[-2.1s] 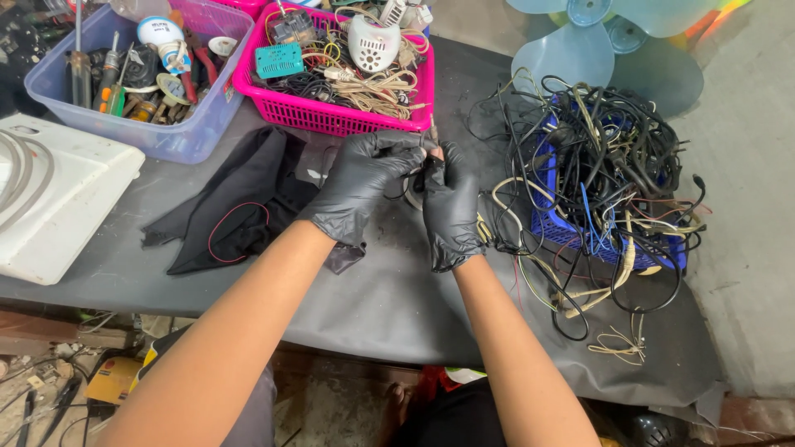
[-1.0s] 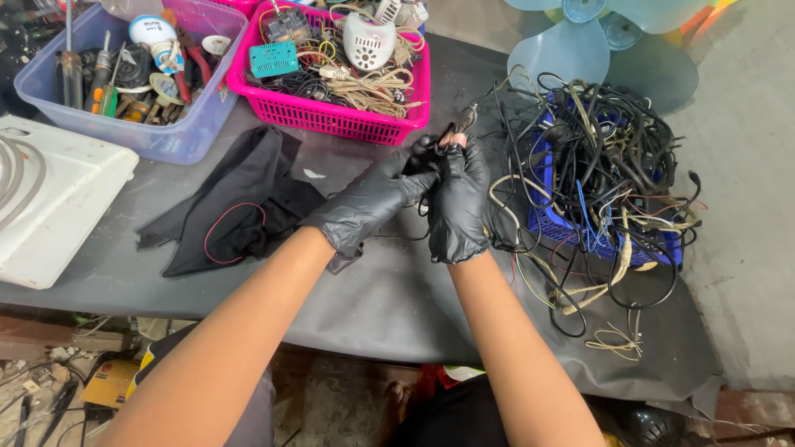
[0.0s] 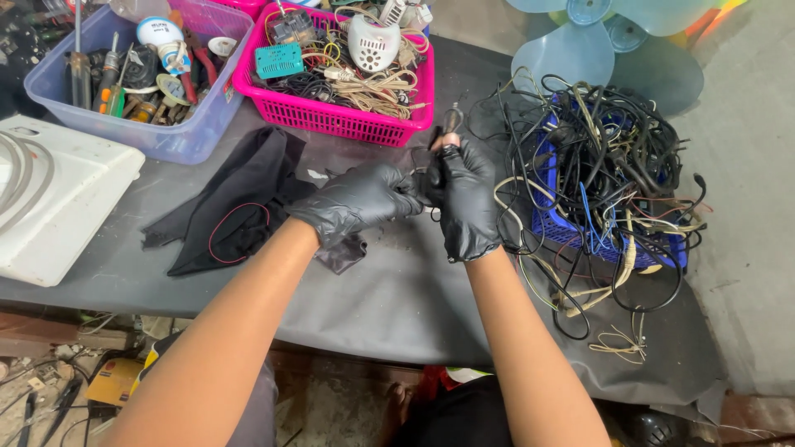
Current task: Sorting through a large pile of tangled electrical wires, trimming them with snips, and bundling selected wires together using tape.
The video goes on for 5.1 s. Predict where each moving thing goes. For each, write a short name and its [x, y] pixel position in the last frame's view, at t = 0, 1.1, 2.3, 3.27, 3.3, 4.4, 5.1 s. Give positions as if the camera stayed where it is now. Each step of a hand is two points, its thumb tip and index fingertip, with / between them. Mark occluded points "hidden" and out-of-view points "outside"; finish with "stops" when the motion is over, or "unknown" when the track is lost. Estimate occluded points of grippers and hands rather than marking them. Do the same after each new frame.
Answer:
black power adapter with thin cord: [445, 139] [404, 154] [399, 161] [416, 142] [415, 142] [409, 142] [412, 148]
left hand: [418, 209]/[417, 208] [414, 156]/[412, 124] [382, 170]/[390, 165] [404, 145]/[412, 140] [412, 144]/[418, 137] [386, 111]/[386, 118] [399, 124]/[397, 132]
right hand: [446, 132]/[432, 150] [413, 158]/[412, 155] [398, 176]/[407, 139] [416, 154]/[409, 155] [411, 154]/[406, 155] [436, 140]/[424, 135] [434, 145]/[427, 146]

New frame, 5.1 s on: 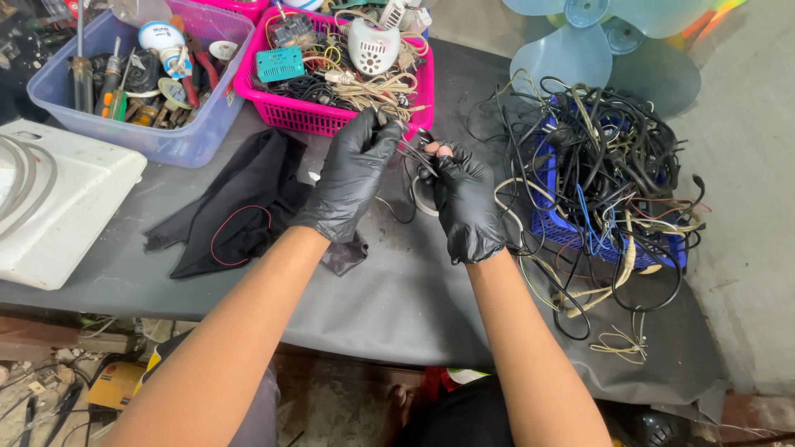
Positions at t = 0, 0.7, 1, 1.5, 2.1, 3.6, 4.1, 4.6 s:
black power adapter with thin cord: [412, 149] [402, 136] [400, 132] [419, 139] [398, 137] [398, 146] [394, 142] [401, 134]
left hand: [400, 126]/[397, 133] [407, 134]/[408, 131] [413, 135]/[409, 123] [402, 145]/[401, 150] [383, 108]/[382, 104] [401, 120]/[412, 118] [408, 115]/[415, 112] [412, 118]/[412, 112]
right hand: [434, 146]/[427, 148] [417, 147]/[428, 120] [401, 167]/[404, 139] [417, 166]/[417, 150] [401, 161]/[404, 150] [371, 171]/[378, 158] [382, 174]/[387, 157] [393, 161]/[403, 145]

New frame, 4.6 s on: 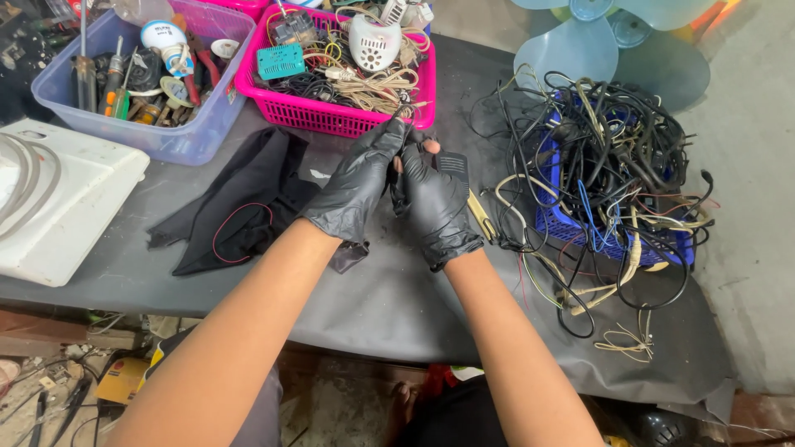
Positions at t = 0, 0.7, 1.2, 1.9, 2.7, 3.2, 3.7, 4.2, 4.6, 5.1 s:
black power adapter with thin cord: [402, 134] [404, 138] [403, 132] [498, 118] [411, 147] [403, 151] [422, 162] [417, 168] [413, 163] [412, 159]
left hand: [413, 118]/[414, 112] [420, 129]/[421, 129] [437, 161]/[439, 148] [443, 193]/[446, 191] [390, 165]/[391, 155] [396, 163]/[387, 148] [418, 176]/[426, 151] [397, 169]/[411, 161] [391, 171]/[410, 147] [391, 156]/[405, 136]
right hand: [395, 162]/[405, 145] [401, 146]/[403, 153] [393, 179]/[397, 150] [502, 121]/[476, 138] [408, 171]/[402, 168] [399, 179]/[403, 170] [422, 183]/[423, 173] [407, 173]/[409, 172] [418, 159]/[419, 137] [411, 174]/[411, 163]

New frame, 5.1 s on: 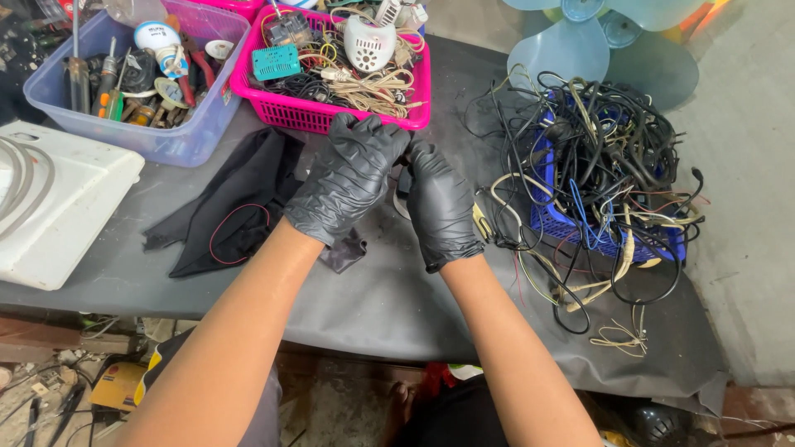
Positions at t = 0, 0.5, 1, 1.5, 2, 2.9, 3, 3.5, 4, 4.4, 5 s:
black power adapter with thin cord: [406, 155] [422, 145] [410, 138] [405, 136] [418, 131] [388, 125] [389, 123] [390, 121] [404, 148] [408, 158] [402, 156]
left hand: [385, 152]/[400, 132] [392, 157]/[391, 168] [403, 127]/[409, 140] [408, 127]/[410, 124] [416, 132]/[418, 125] [413, 122]/[418, 111] [413, 124]/[419, 111] [412, 122]/[420, 105] [390, 170]/[438, 105] [399, 174]/[412, 137] [394, 169]/[404, 131]
right hand: [405, 169]/[406, 159] [444, 144]/[428, 151] [423, 142]/[409, 150] [410, 140]/[401, 145] [417, 144]/[404, 140] [395, 155]/[398, 130] [401, 128]/[396, 149] [398, 156]/[399, 130] [405, 177]/[405, 168] [408, 167]/[404, 162] [410, 160]/[399, 164]

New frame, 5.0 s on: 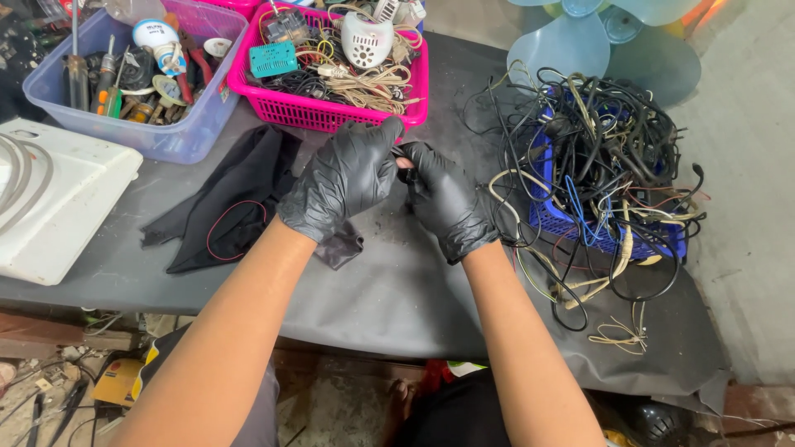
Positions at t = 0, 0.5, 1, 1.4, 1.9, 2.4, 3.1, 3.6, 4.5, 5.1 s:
black power adapter with thin cord: [400, 154] [400, 156] [403, 153] [396, 150] [411, 166] [400, 157] [386, 153] [356, 138] [398, 144] [390, 138]
roll of white tape: [401, 202] [401, 202] [401, 202] [401, 202] hidden hidden hidden [441, 203] [478, 167] [469, 160]
left hand: [392, 167]/[403, 129] [376, 179]/[388, 148] [378, 166]/[379, 155] [378, 164]/[372, 155] [392, 180]/[403, 155] [390, 156]/[390, 156] [381, 154]/[384, 152] [336, 141]/[332, 149] [378, 140]/[376, 137] [379, 142]/[383, 120]
right hand: [408, 157]/[397, 162] [400, 157]/[399, 155] [404, 168]/[399, 165] [402, 154]/[393, 155] [418, 160]/[412, 152] [394, 176]/[396, 149] [393, 158]/[388, 148] [422, 171]/[432, 141] [503, 152]/[482, 160] [479, 152]/[467, 153]

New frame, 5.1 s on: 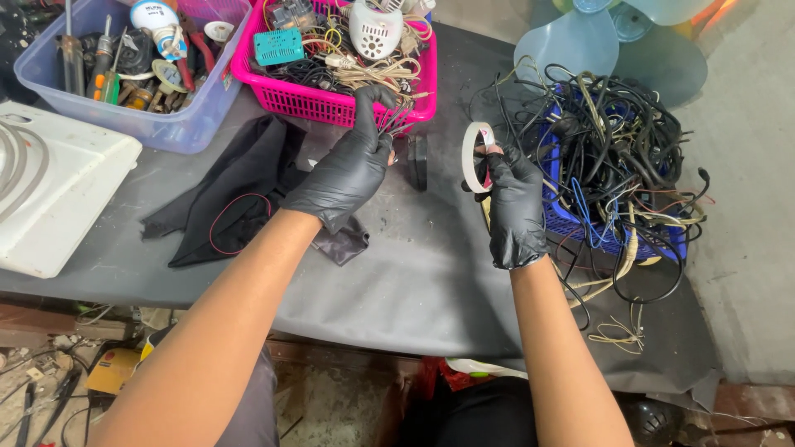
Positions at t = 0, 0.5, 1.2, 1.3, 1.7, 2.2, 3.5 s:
black power adapter with thin cord: [401, 134] [413, 142] [414, 155] [409, 161] [414, 156] [413, 149] [401, 146]
roll of white tape: [479, 158] [449, 160] [449, 167] [449, 168] [446, 172] [444, 171] [424, 161]
left hand: [390, 138]/[395, 114] [409, 146]/[417, 153] [428, 135]/[444, 124] [433, 135]/[448, 124] [428, 143]/[437, 135] [428, 141]/[421, 151] [407, 125]/[402, 140]
right hand: [490, 150]/[477, 150] [475, 146]/[461, 146] [460, 152]/[447, 165] [458, 152]/[445, 167] [459, 153]/[446, 166] [455, 157]/[447, 167] [428, 180]/[425, 184]

